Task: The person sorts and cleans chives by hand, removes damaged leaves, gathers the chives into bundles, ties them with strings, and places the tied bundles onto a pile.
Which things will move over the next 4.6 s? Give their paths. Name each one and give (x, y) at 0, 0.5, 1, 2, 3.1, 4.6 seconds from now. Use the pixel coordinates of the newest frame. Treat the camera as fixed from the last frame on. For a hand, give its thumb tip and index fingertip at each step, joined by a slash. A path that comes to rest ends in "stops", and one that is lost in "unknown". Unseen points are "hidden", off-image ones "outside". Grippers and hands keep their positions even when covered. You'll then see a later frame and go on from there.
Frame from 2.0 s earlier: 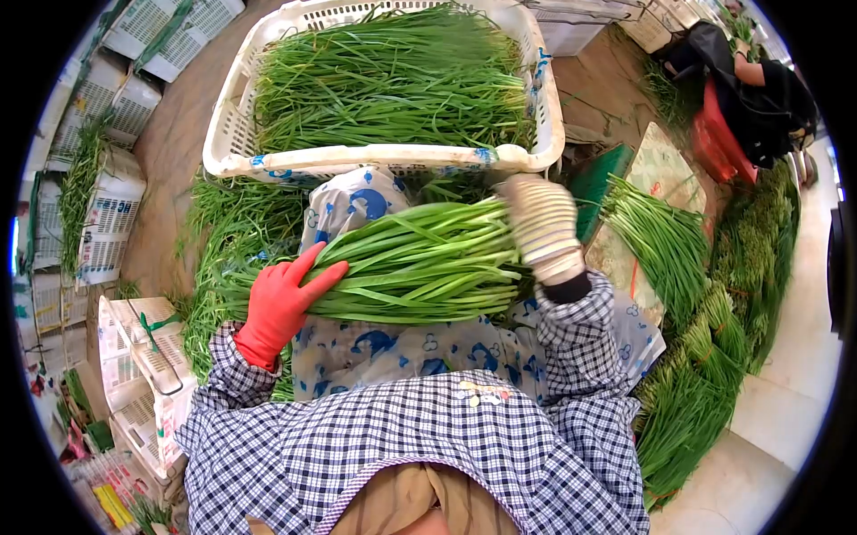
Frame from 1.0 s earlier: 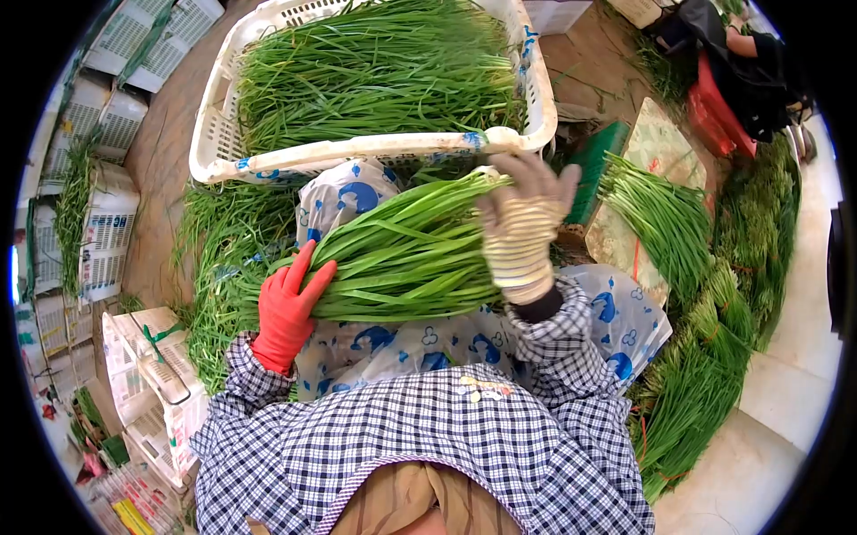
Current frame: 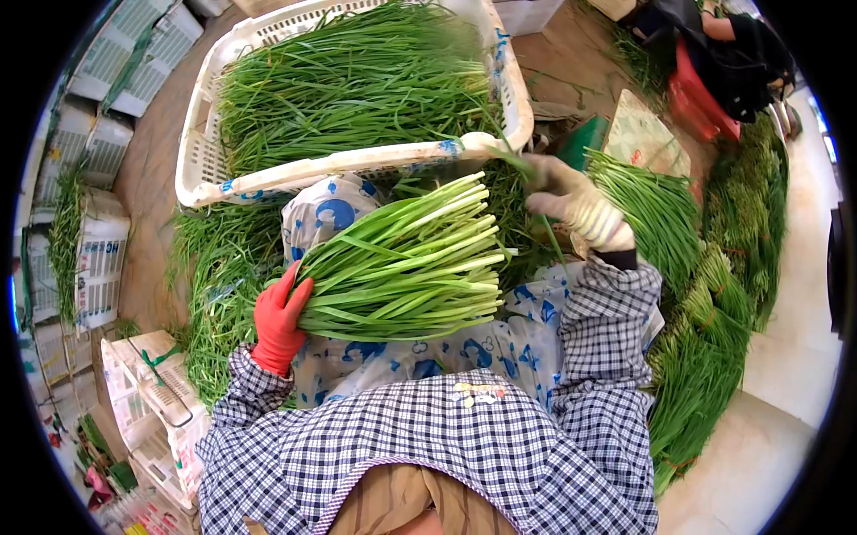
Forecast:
large bunch of chives: (399, 267) (359, 210) (350, 256) (351, 253) (375, 269) (393, 284)
left hand: (308, 306)/(310, 278) (301, 314)/(290, 262) (309, 397)/(323, 338) (329, 396)/(350, 343) (350, 398)/(363, 342) (347, 399)/(359, 347)
right hand: (527, 199)/(515, 163) (566, 169)/(557, 141) (560, 163)/(557, 153) (516, 198)/(516, 185) (418, 235)/(423, 185) (448, 213)/(439, 209)

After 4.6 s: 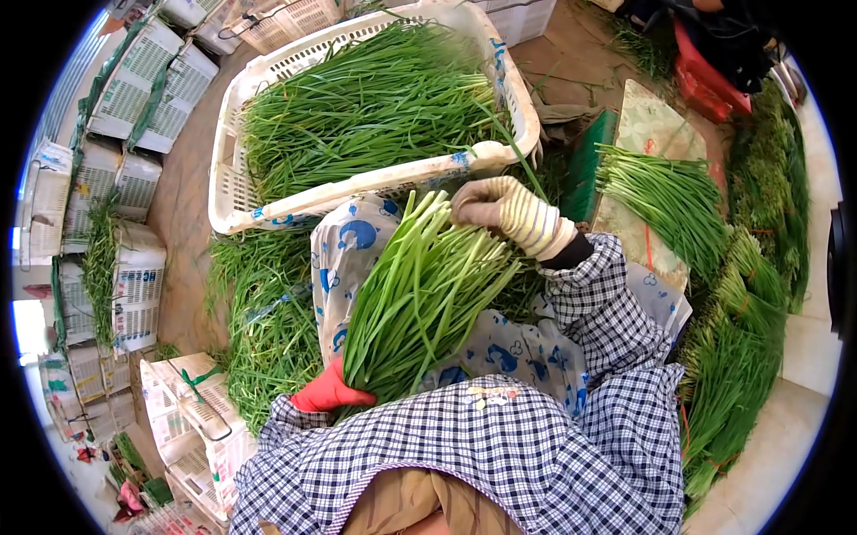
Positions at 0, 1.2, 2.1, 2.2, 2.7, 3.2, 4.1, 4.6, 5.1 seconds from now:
right hand: (458, 220)/(451, 218) (468, 255)/(482, 211) (561, 196)/(557, 189) (656, 181)/(633, 179) (461, 250)/(452, 219) (486, 218)/(478, 204) (504, 225)/(497, 205) (461, 245)/(458, 242) (549, 154)/(542, 149)

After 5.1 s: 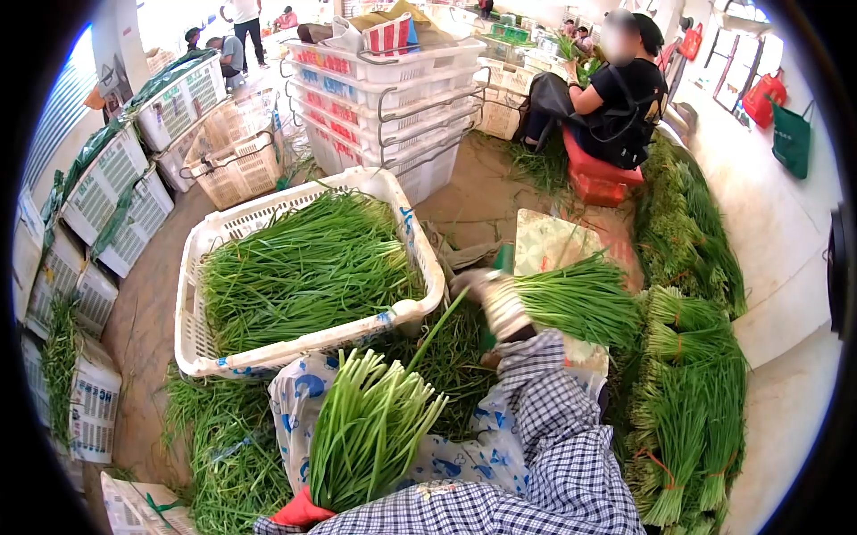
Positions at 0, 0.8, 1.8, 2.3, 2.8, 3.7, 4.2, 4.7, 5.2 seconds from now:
right hand: (453, 298)/(447, 296) (418, 319)/(413, 316) (366, 399)/(349, 389) (382, 384)/(371, 379) (547, 330)/(537, 319) (408, 445)/(413, 442) (360, 424)/(357, 402) (437, 415)/(445, 413) (451, 359)/(453, 347)

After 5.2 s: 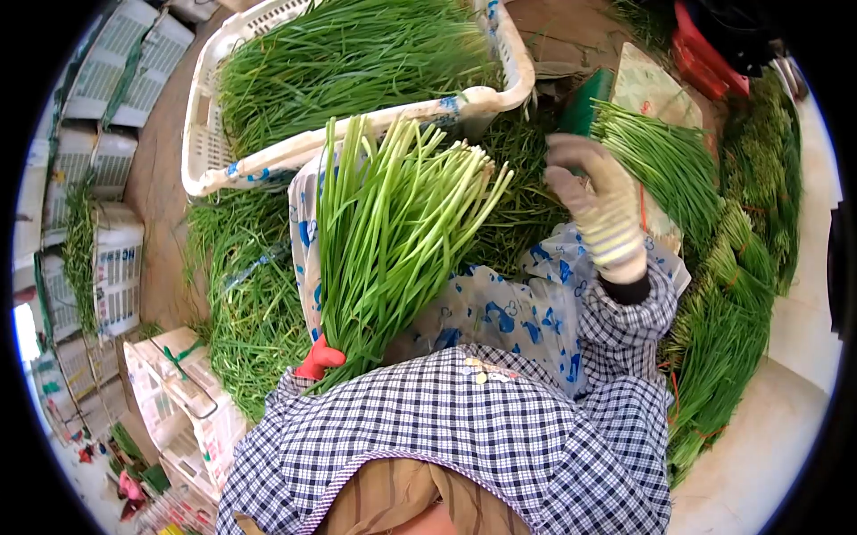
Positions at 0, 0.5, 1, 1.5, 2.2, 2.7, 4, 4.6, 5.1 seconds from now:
large bunch of chives: (388, 241) (384, 244) (360, 233) (375, 236) (368, 254) (365, 256) (357, 19) (88, 232) (448, 253)
left hand: (346, 363)/(367, 315) (347, 367)/(361, 321) (349, 364)/(359, 316) (350, 362)/(357, 314) (396, 213)/(369, 128) (412, 192)/(394, 111) (155, 108)/(148, 93) (186, 107)/(174, 83) (480, 177)/(479, 133)
right hand: (548, 173)/(553, 157) (547, 121)/(549, 122) (465, 140)/(469, 124) (477, 187)/(424, 161) (454, 146)/(408, 152) (424, 159)/(409, 147) unknown

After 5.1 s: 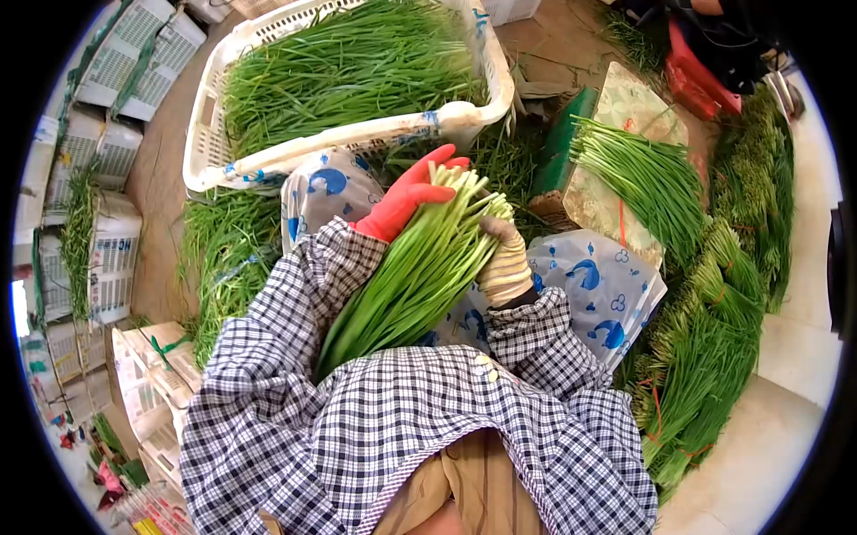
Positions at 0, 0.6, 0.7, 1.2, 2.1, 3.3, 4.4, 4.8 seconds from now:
large bunch of chives: (415, 267) (421, 262) (415, 261) (424, 262) (426, 259) (423, 258) (381, 247) (395, 261)
left hand: (448, 195)/(453, 150) (385, 260)/(415, 247) (389, 264)/(418, 243) (383, 272)/(419, 241) (380, 270)/(403, 250) (377, 267)/(399, 248) (371, 242)/(379, 178) (374, 240)/(384, 193)
right hand: (492, 220)/(463, 188) (489, 200)/(506, 148) (439, 216)/(453, 179) (498, 146)/(486, 81) (521, 94)/(512, 112) (532, 256)/(504, 206) (452, 186)/(428, 141) (449, 192)/(442, 152)

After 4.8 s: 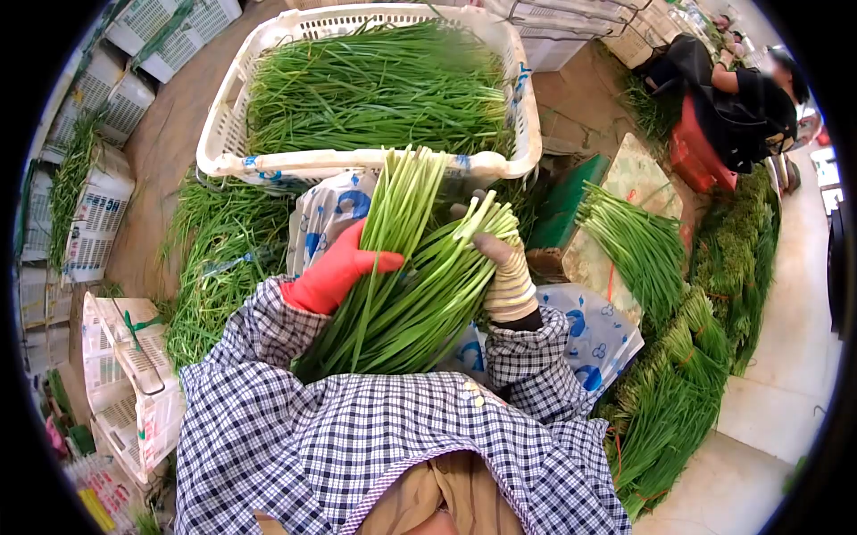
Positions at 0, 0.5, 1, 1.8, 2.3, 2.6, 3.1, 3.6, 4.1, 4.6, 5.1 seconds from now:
large bunch of chives: (415, 288) (427, 302) (438, 342) (708, 55) (417, 155) (430, 161) (433, 160) (491, 158) (756, 257) (650, 248) (663, 265)
small bunch of chives: (386, 247) (380, 255) (333, 259) (414, 329) stops
left hand: (403, 265)/(414, 223) (406, 261)/(407, 220) (343, 234)/(355, 227) (387, 352)/(415, 274) (390, 221)/(439, 228) (451, 261)/(449, 238) (448, 261)/(451, 245) (436, 271)/(445, 255) (678, 170)/(669, 139) (645, 208)/(625, 200) (619, 257)/(624, 232)
right hand: (478, 235)/(475, 198) (466, 237)/(467, 220) (496, 294)/(486, 236) (616, 46)/(616, 2) (466, 273)/(426, 222) (452, 229)/(477, 186) (452, 231)/(459, 210) (420, 227)/(402, 215) (760, 254)/(782, 235) (623, 246)/(625, 234) (624, 233)/(639, 213)

